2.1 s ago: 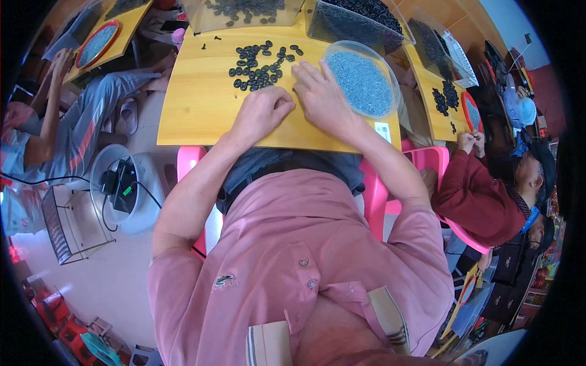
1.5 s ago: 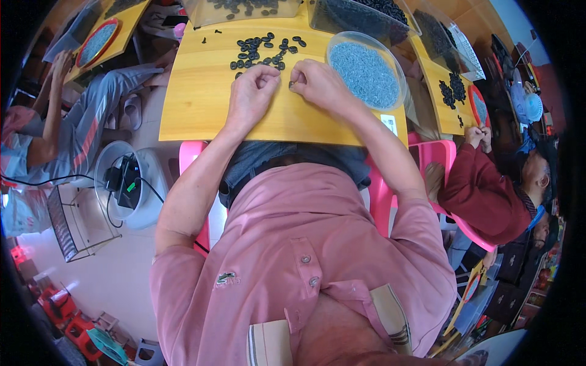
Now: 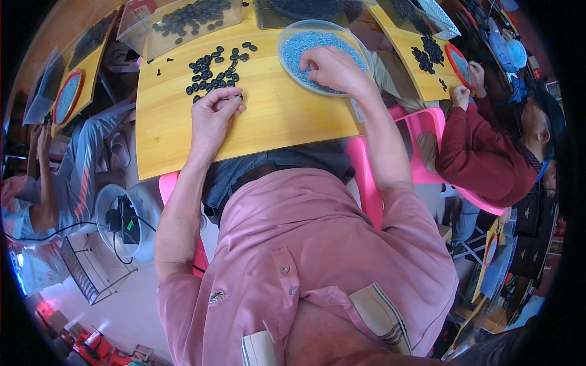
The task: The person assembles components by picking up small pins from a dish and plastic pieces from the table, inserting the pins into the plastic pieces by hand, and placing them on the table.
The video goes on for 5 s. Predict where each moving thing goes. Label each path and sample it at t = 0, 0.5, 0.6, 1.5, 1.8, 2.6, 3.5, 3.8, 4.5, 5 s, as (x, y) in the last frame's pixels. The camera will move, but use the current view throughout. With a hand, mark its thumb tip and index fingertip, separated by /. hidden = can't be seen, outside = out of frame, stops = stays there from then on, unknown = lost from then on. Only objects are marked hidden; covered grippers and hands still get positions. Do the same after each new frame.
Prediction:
small black plastic plunger: (239, 97) (241, 98) (241, 97) (242, 98) (242, 99) (241, 97) (244, 98) (243, 99) (222, 85) (231, 94)
small metal spring pin: hidden hidden hidden hidden hidden (257, 87) (247, 98) (246, 98) (222, 82) (232, 92)
left hand: (237, 100)/(239, 91) (238, 100)/(240, 92) (239, 99)/(241, 92) (239, 101)/(242, 92) (240, 99)/(242, 93) (239, 99)/(239, 90) (243, 101)/(241, 93) (243, 101)/(242, 93) (220, 90)/(218, 82) (228, 94)/(227, 87)
right hand: (313, 74)/(308, 66) (311, 71)/(311, 68) (311, 69)/(311, 67) (316, 72)/(312, 68) (314, 71)/(312, 69) (262, 82)/(260, 81) (252, 96)/(251, 94) (250, 94)/(250, 96) (250, 80)/(245, 76) (250, 82)/(242, 79)

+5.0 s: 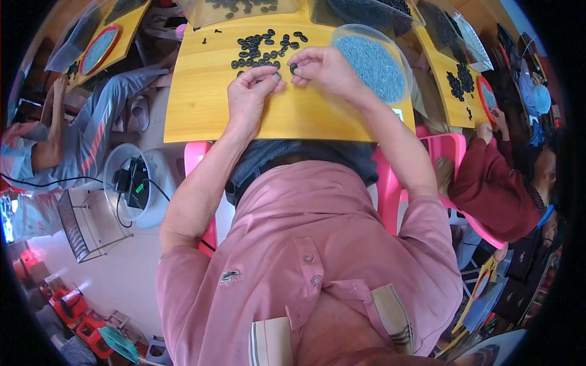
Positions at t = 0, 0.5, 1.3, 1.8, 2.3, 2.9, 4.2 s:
black oval plastic shell: (294, 69) (293, 76) (288, 78) (287, 78) (288, 80) (294, 82) (304, 92)
left hand: (275, 76)/(274, 69) (279, 81)/(280, 74) (279, 80)/(281, 75) (279, 81)/(280, 75) (280, 81)/(281, 75) (292, 90)/(291, 73) (301, 101)/(296, 85)
right hand: (298, 69)/(290, 65) (299, 78)/(291, 73) (294, 79)/(288, 73) (294, 78)/(288, 74) (292, 79)/(288, 76) (300, 78)/(300, 77) (307, 89)/(307, 86)

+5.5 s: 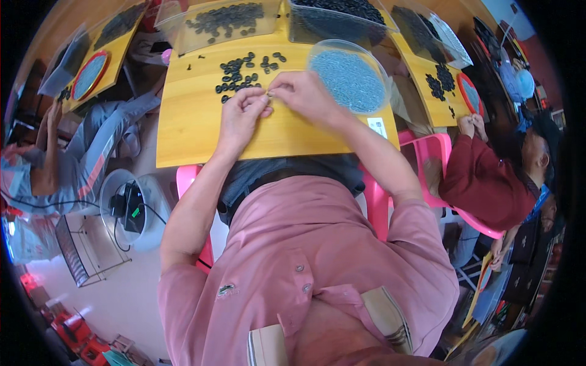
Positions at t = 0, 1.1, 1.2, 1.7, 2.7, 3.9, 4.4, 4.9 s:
small black plastic plunger: (268, 95) (256, 99) (258, 102) (264, 101) (265, 103) (264, 103) (264, 102) (272, 107)
small metal spring pin: hidden hidden hidden hidden hidden hidden (326, 77) (279, 102)
left hand: (263, 97)/(265, 92) (256, 101)/(258, 94) (255, 101)/(256, 93) (260, 101)/(261, 94) (262, 103)/(262, 96) (262, 104)/(262, 97) (261, 104)/(261, 96) (270, 108)/(269, 101)
right hand: (276, 91)/(274, 91) (302, 355)/(275, 349) outside (358, 357)/outside (336, 88)/(335, 81) (333, 88)/(333, 83) (332, 75)/(326, 73) (283, 103)/(280, 103)

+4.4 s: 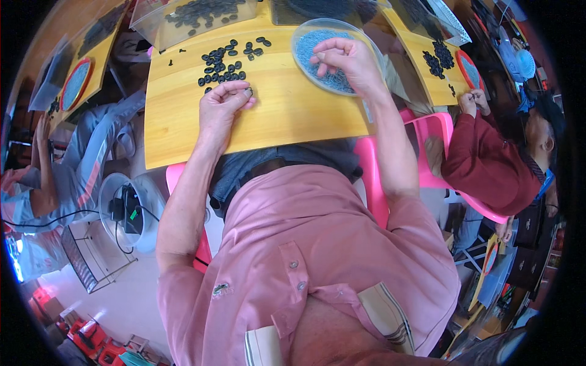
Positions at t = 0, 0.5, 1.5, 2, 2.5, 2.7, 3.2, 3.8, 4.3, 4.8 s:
small black plastic plunger: (249, 91) (259, 94) (262, 97) (241, 85) (229, 80) (235, 82) (239, 85) (242, 86) (243, 86) hidden
small metal spring pin: (314, 59) (265, 89) (264, 95) (242, 82) (229, 77) (235, 79) (239, 83) (242, 84) hidden hidden
left hand: (246, 92)/(246, 84) (256, 96)/(255, 89) (260, 100)/(259, 93) (239, 88)/(237, 80) (228, 82)/(225, 76) (233, 84)/(230, 78) (236, 86)/(233, 79) (239, 86)/(237, 79) (241, 87)/(240, 80) (242, 88)/(241, 83)
right hand: (320, 56)/(313, 54) (268, 90)/(266, 89) (270, 94)/(269, 96) (262, 75)/(261, 72) (255, 78)/(257, 69) (261, 84)/(263, 75) (253, 83)/(253, 83) (258, 78)/(255, 81) (255, 83)/(252, 84) (253, 84)/(252, 87)

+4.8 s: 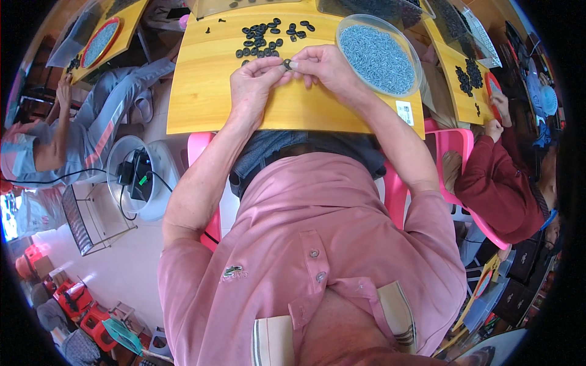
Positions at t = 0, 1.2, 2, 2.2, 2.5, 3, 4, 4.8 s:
black oval plastic shell: (287, 64) (296, 74) (303, 76) hidden hidden hidden hidden hidden
small black plastic plunger: (293, 38) (293, 38) (293, 38) (293, 38) (293, 38) (294, 48) (290, 70) (283, 70)
left hand: (281, 67)/(280, 61) (300, 82)/(293, 68) (303, 79)/(290, 69) (306, 91)/(293, 87) (309, 96)/(297, 92) (297, 78)/(292, 75) (287, 77)/(291, 66) (282, 71)/(283, 63)
right hand: (294, 65)/(291, 67) (301, 74)/(303, 78) (308, 69)/(310, 74) outside (297, 22)/(292, 20) (304, 48)/(304, 46) (315, 63)/(312, 65) (364, 60)/(363, 56)

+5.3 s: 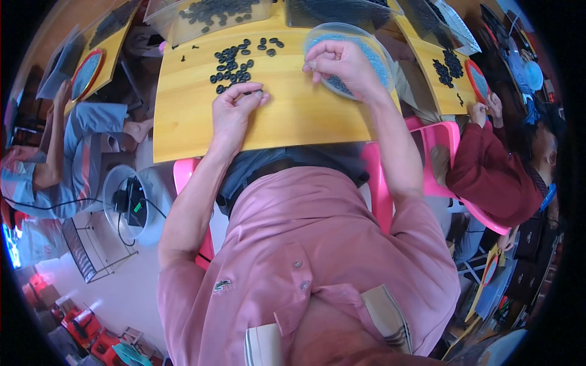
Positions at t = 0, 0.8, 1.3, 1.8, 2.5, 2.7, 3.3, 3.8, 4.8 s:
small black plastic plunger: (260, 92) (265, 94) (266, 97) (228, 76) (253, 88) (254, 89) (255, 88) (256, 89) hidden
small metal spring pin: (307, 64) (270, 91) (271, 94) (233, 71) (259, 85) (259, 86) (258, 86) hidden hidden
black oval plastic shell: hidden hidden hidden (252, 62) (268, 77) (269, 81) (266, 82) (263, 85) (270, 87)
left hand: (259, 92)/(260, 84) (266, 95)/(265, 87) (267, 96)/(267, 90) (232, 78)/(230, 70) (253, 87)/(254, 80) (255, 88)/(255, 82) (254, 88)/(254, 81) (256, 90)/(256, 83) (269, 96)/(266, 83)
right hand: (313, 63)/(308, 62) (275, 90)/(274, 90) (275, 93)/(275, 93) (260, 59)/(257, 53) (271, 78)/(270, 80) (273, 81)/(270, 82) (271, 83)/(268, 84) (269, 85)/(266, 88) (273, 83)/(277, 92)

